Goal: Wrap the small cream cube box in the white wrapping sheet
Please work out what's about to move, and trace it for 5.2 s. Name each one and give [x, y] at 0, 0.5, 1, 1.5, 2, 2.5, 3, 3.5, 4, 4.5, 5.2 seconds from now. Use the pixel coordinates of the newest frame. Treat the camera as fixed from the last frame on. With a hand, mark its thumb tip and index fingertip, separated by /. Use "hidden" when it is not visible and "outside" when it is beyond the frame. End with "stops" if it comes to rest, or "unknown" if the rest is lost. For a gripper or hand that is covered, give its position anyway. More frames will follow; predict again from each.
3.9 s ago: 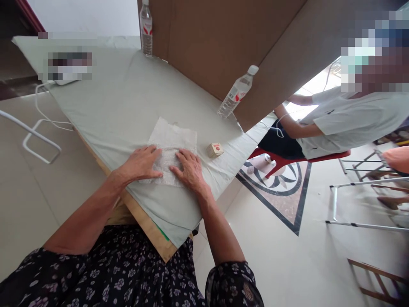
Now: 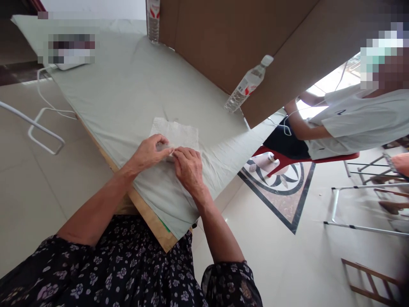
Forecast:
small cream cube box: [172, 155] hidden hidden hidden hidden [179, 152] [180, 154] hidden hidden hidden hidden
white wrapping sheet: [175, 140] [173, 139] [172, 138] [178, 137] [183, 139] [184, 143] [184, 141] [181, 140] stops
left hand: [170, 149]/[167, 146] [151, 149]/[147, 143] [155, 149]/[149, 137] [163, 146]/[156, 148] [169, 154]/[175, 154] [172, 154]/[178, 147] [174, 154]/[177, 153] [175, 155]/[179, 152] [171, 154]/[173, 141] [176, 154]/[174, 149] [177, 155]/[183, 149]
right hand: [174, 155]/[170, 154] [171, 154]/[167, 153] [170, 153]/[168, 154] [170, 153]/[167, 148] [180, 159]/[176, 148] [188, 152]/[201, 144] [188, 152]/[198, 136] [180, 147]/[190, 133] [179, 158]/[177, 136] [189, 149]/[191, 133] [189, 141]/[190, 132]

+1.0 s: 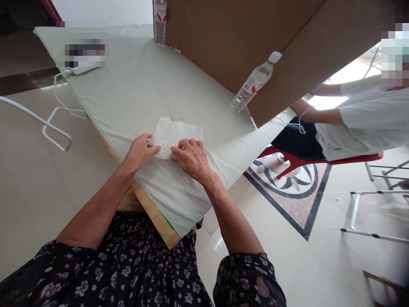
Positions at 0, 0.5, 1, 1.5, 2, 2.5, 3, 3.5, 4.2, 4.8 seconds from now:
white wrapping sheet: [177, 138] [183, 137] [188, 139] [189, 143] [189, 141] [186, 140] [183, 140] [185, 140] [185, 139] [186, 135]
left hand: [160, 148]/[155, 137] [168, 145]/[161, 147] [173, 153]/[179, 154] [176, 154]/[182, 147] [178, 153]/[182, 153] [180, 154]/[184, 152] [175, 154]/[178, 141] [181, 153]/[178, 149] [181, 154]/[187, 149] [181, 155]/[187, 148]
right hand: [175, 153]/[173, 153] [174, 153]/[172, 147] [185, 158]/[181, 148] [192, 152]/[206, 144] [192, 152]/[203, 136] [184, 147]/[194, 133] [183, 157]/[182, 136] [193, 149]/[196, 133] [194, 141]/[194, 133] [185, 134]/[186, 138]

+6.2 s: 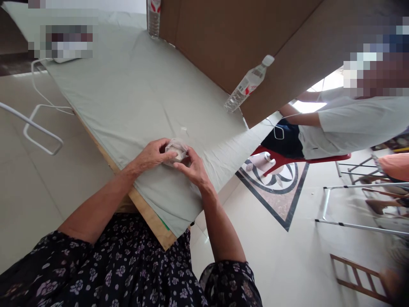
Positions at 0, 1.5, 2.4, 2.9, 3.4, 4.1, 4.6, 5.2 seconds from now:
small cream cube box: [176, 154] [171, 157] [173, 150] [172, 150] [173, 150] [169, 149] [170, 149] [172, 153]
white wrapping sheet: [176, 152] [172, 156] [173, 150] [172, 150] [173, 150] [170, 149] [171, 149] [180, 138]
left hand: [177, 154]/[175, 150] [173, 150]/[175, 147] [165, 140]/[169, 141] [165, 154]/[167, 134] [166, 155]/[168, 134] [167, 157]/[169, 136] [172, 153]/[171, 137] [176, 157]/[175, 140]
right hand: [172, 162]/[176, 148] [176, 146]/[173, 147] [169, 157]/[175, 137] [179, 152]/[185, 135] [172, 154]/[177, 140] [175, 149]/[171, 149] [178, 140]/[176, 144] [186, 96]/[187, 102]

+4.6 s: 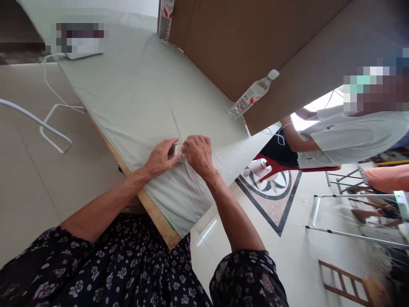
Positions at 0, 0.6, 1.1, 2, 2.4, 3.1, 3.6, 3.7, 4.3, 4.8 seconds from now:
small cream cube box: [178, 151] [180, 155] [180, 154] [184, 153] [186, 153] [199, 149] [226, 153] stops
white wrapping sheet: [178, 151] [189, 141] [188, 141] [199, 145] [189, 140] [181, 150] [182, 148] [181, 149] [182, 151] [181, 152]
left hand: [180, 155]/[179, 140] [183, 159]/[183, 142] [184, 157]/[182, 144] [190, 156]/[195, 146] [173, 136]/[165, 149] [167, 165]/[167, 149] [165, 162]/[166, 147] [162, 163]/[163, 147] [173, 166]/[175, 148] [171, 167]/[176, 144]
right hand: [186, 143]/[183, 146] [198, 101]/[197, 107] [189, 150]/[190, 152] [207, 150]/[202, 144] [190, 161]/[184, 158] [195, 153]/[199, 141] [197, 158]/[200, 146] [182, 161]/[186, 146] [189, 161]/[190, 152] [224, 150]/[236, 143]

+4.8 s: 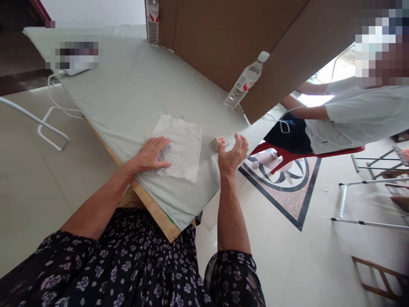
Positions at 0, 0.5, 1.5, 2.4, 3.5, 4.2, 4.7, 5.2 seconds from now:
small cream cube box: [219, 144] [190, 142] [174, 150] [176, 150] hidden hidden hidden hidden
white wrapping sheet: [177, 148] [177, 148] [175, 147] [178, 136] [179, 137] [176, 137] [182, 134] [187, 137]
left hand: [168, 163]/[171, 141] [168, 163]/[170, 138] [157, 174]/[168, 161] [176, 145]/[170, 147] [177, 147]/[172, 148] [159, 146]/[150, 141] [161, 145]/[158, 146] [171, 150]/[174, 153]
right hand: [219, 142]/[231, 134] [189, 149]/[192, 133] [181, 171]/[175, 169] [182, 146]/[184, 150] [176, 158]/[172, 154] [169, 154]/[170, 152] [169, 152]/[169, 144] [178, 161]/[175, 143]

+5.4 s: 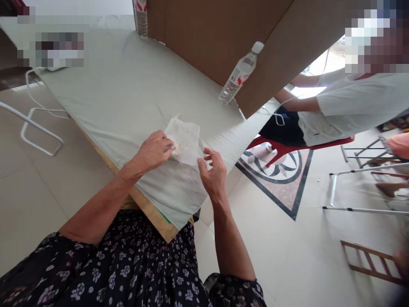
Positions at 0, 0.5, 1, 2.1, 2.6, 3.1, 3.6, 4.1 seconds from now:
white wrapping sheet: [183, 141] [183, 141] [184, 138] [181, 136] [177, 136] [178, 135] [179, 139] [176, 154]
left hand: [171, 147]/[171, 150] [174, 149]/[176, 149] [173, 150]/[174, 150] [175, 149]/[176, 152] [170, 150]/[172, 142] [175, 152]/[176, 142] [177, 153]/[179, 145] [175, 153]/[169, 134]
right hand: [199, 158]/[201, 148] [187, 150]/[199, 139] [187, 150]/[196, 136] [181, 146]/[191, 129] [176, 156]/[174, 136] [186, 145]/[184, 132] [179, 135]/[184, 132] [177, 150]/[172, 150]

